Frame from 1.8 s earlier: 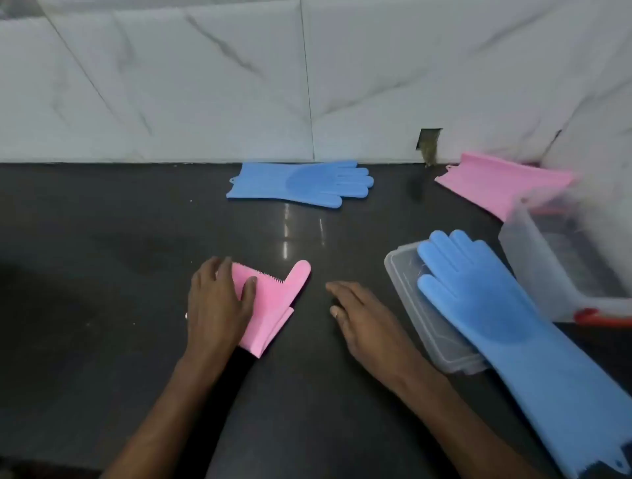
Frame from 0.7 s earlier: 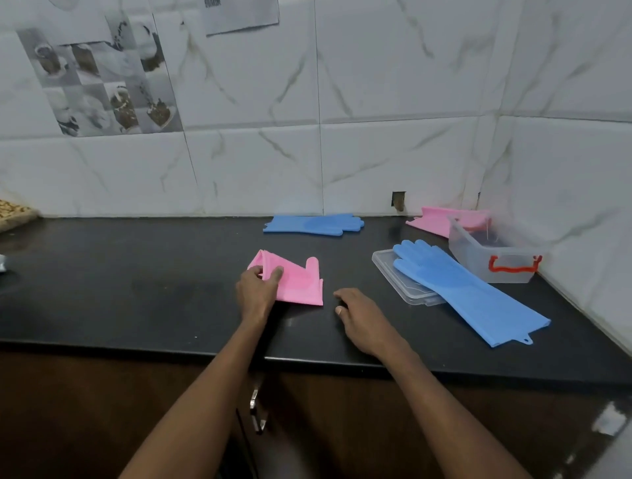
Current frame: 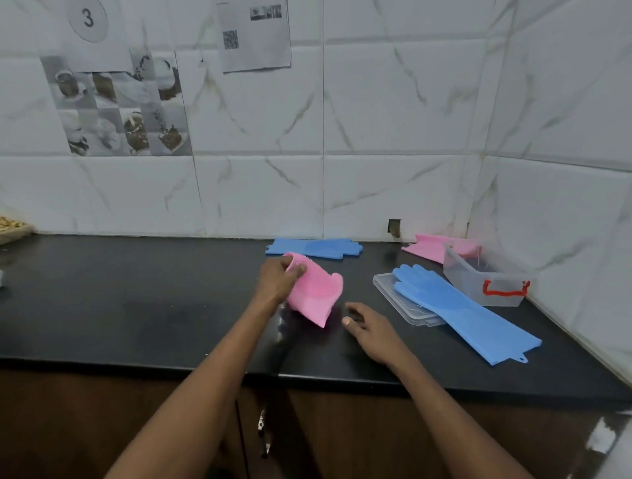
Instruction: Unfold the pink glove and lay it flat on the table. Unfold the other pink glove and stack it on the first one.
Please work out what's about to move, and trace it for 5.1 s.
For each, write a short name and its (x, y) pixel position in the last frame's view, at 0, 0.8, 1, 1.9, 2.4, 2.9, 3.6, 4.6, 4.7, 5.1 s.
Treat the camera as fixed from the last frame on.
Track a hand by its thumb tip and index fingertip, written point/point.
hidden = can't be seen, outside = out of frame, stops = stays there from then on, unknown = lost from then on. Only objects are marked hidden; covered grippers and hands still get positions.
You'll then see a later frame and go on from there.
pink silicone glove: (314, 291) (324, 277) (325, 270) (339, 320) (319, 318) (315, 316) (334, 314) stops
pink silicone glove: (438, 248) (438, 248) (438, 248) (438, 248) (438, 248) (438, 248) (438, 248) (441, 244) (441, 244) (417, 232)
left hand: (302, 266)/(302, 276) (322, 252)/(320, 249) (326, 246)/(331, 245) (271, 281)/(287, 288) (263, 309)/(254, 304) (261, 310)/(240, 297) (338, 315)/(332, 305) (335, 312)/(332, 303) stops
right hand: (344, 318)/(344, 303) (344, 260)/(357, 235) (343, 242)/(356, 220) (393, 307)/(398, 300) (370, 306)/(381, 292) (372, 305)/(379, 294) (411, 253)/(409, 253) unknown

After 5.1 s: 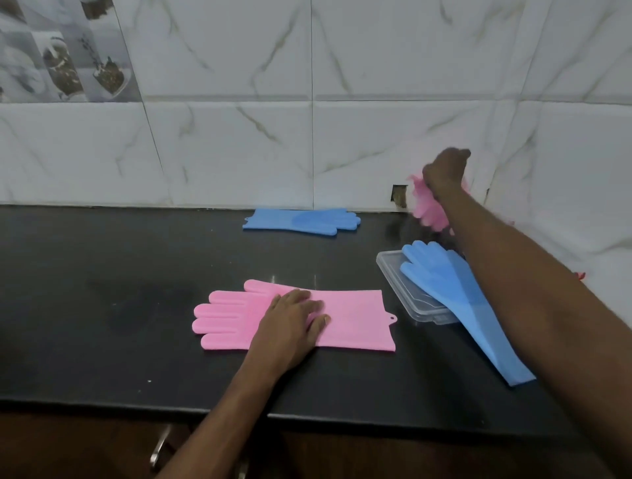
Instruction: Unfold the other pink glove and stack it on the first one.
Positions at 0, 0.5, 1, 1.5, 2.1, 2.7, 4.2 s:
pink silicone glove: (430, 202) (359, 199) (373, 185) (372, 228) (350, 253) (350, 261) (280, 327)
left hand: (325, 313)/(322, 300) (327, 301)/(308, 276) (368, 223)/(411, 215) (313, 184)/(332, 180) (307, 163)/(332, 164) (328, 168)/(338, 178) (199, 254)/(222, 282)
right hand: (434, 163)/(437, 164) (384, 135)/(372, 123) (434, 188)/(460, 149) (354, 292)/(352, 309) (389, 166)/(348, 225) (348, 209)/(342, 198) (361, 301)/(380, 287)

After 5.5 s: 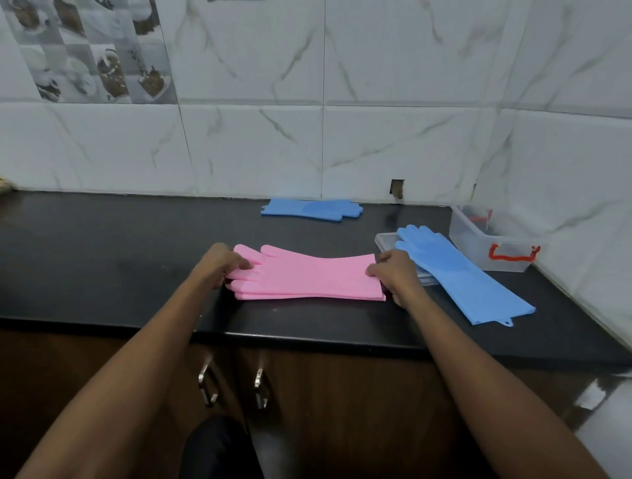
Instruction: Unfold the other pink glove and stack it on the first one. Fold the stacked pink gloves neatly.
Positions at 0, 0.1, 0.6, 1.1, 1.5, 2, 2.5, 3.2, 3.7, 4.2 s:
pink silicone glove: (291, 297) (291, 297) (291, 297) (291, 297) (291, 297) (339, 292) (339, 285) (280, 296) (294, 297) (324, 300)
pink silicone glove: (311, 275) (311, 274) (310, 273) (312, 275) (313, 275) (306, 267) (304, 266) (300, 269) (325, 273) (331, 285)
left hand: (250, 269)/(242, 266) (248, 268)/(246, 263) (254, 268)/(252, 264) (292, 297)/(290, 260) (291, 293)/(301, 276) (329, 297)/(336, 281) (340, 302)/(331, 275) (338, 282)/(343, 270) (361, 279)/(372, 265) (331, 253)/(326, 264)
right hand: (368, 272)/(377, 260) (370, 272)/(382, 262) (380, 274)/(381, 263) (364, 279)/(381, 275) (371, 274)/(376, 275) (368, 276)/(385, 270) (372, 271)/(379, 265) (363, 272)/(376, 263) (404, 248)/(410, 242) (332, 255)/(343, 257)

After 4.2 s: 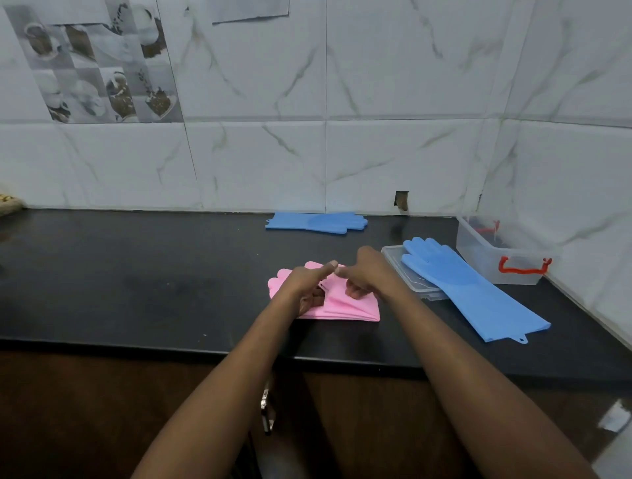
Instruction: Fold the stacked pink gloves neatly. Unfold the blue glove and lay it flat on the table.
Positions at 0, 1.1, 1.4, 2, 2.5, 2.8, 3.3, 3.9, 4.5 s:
pink silicone glove: (331, 318) (313, 316) (309, 315) (314, 319) (335, 317) (331, 316) (299, 296) (273, 279) (288, 281)
pink silicone glove: (338, 301) (333, 291) (314, 299) (323, 285) (330, 292) (325, 281) (300, 266) (271, 261) (282, 263)
blue silicone glove: (472, 288) (472, 288) (472, 288) (472, 288) (472, 288) (472, 288) (472, 288) (472, 288) (491, 291)
left hand: (337, 269)/(332, 279) (327, 235)/(329, 282) (330, 267)/(336, 279) (311, 266)/(312, 256) (309, 280)/(296, 268) (305, 276)/(290, 261) (301, 274)/(299, 276) (264, 268)/(252, 260) (271, 264)/(248, 243)
right hand: (338, 270)/(349, 272) (353, 275)/(358, 254) (330, 280)/(339, 248) (322, 328)/(317, 286) (347, 279)/(349, 290) (315, 284)/(329, 281) (302, 267)/(315, 271) (383, 306)/(385, 294) (433, 295)/(426, 263)

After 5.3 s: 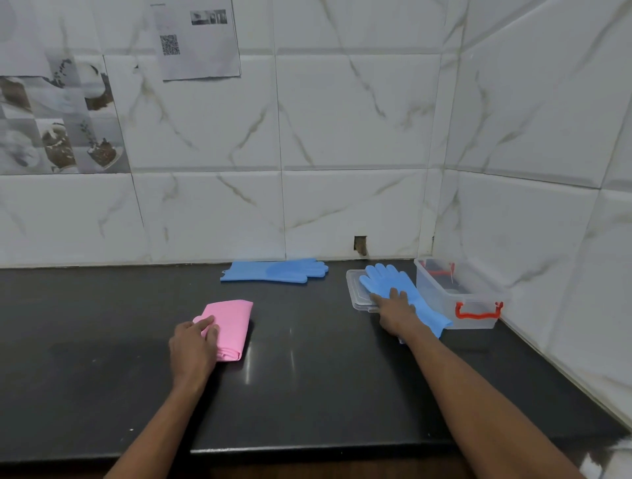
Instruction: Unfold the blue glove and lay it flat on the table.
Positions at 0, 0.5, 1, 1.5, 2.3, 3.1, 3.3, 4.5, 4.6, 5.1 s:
blue silicone glove: (407, 298) (387, 280) (366, 324) (358, 268) (333, 284) (335, 305) (336, 364) stops
clear plastic lid: (362, 291) (378, 290) stops
left hand: (210, 327)/(208, 320) (266, 336)/(271, 327) (310, 270)/(357, 293) (394, 286)/(380, 254) (276, 250)/(324, 248) (182, 289)/(165, 297) (280, 320)/(292, 336) (297, 346)/(298, 347) (286, 319)/(289, 324) (294, 288)/(300, 281)
right hand: (388, 313)/(376, 293) (398, 263)/(398, 260) (348, 305)/(347, 305) (415, 257)/(368, 247) (407, 287)/(392, 311) (396, 306)/(395, 302) (395, 347)/(399, 350) (398, 344)/(399, 329) (371, 346)/(371, 339) (364, 346)/(361, 347)

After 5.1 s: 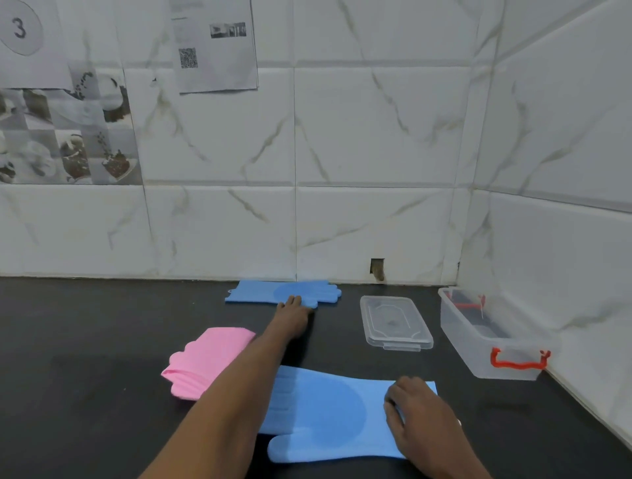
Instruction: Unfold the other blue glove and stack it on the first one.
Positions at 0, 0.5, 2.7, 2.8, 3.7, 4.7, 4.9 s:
blue silicone glove: (283, 291) (284, 291) (313, 355) (321, 348) (346, 314) (348, 366) (342, 407)
right hand: (380, 395)/(377, 395) (373, 423)/(380, 415) (369, 368)/(357, 343) (374, 358)/(376, 332) (434, 276)/(425, 270) (437, 369)/(430, 348) (421, 383)/(421, 388)

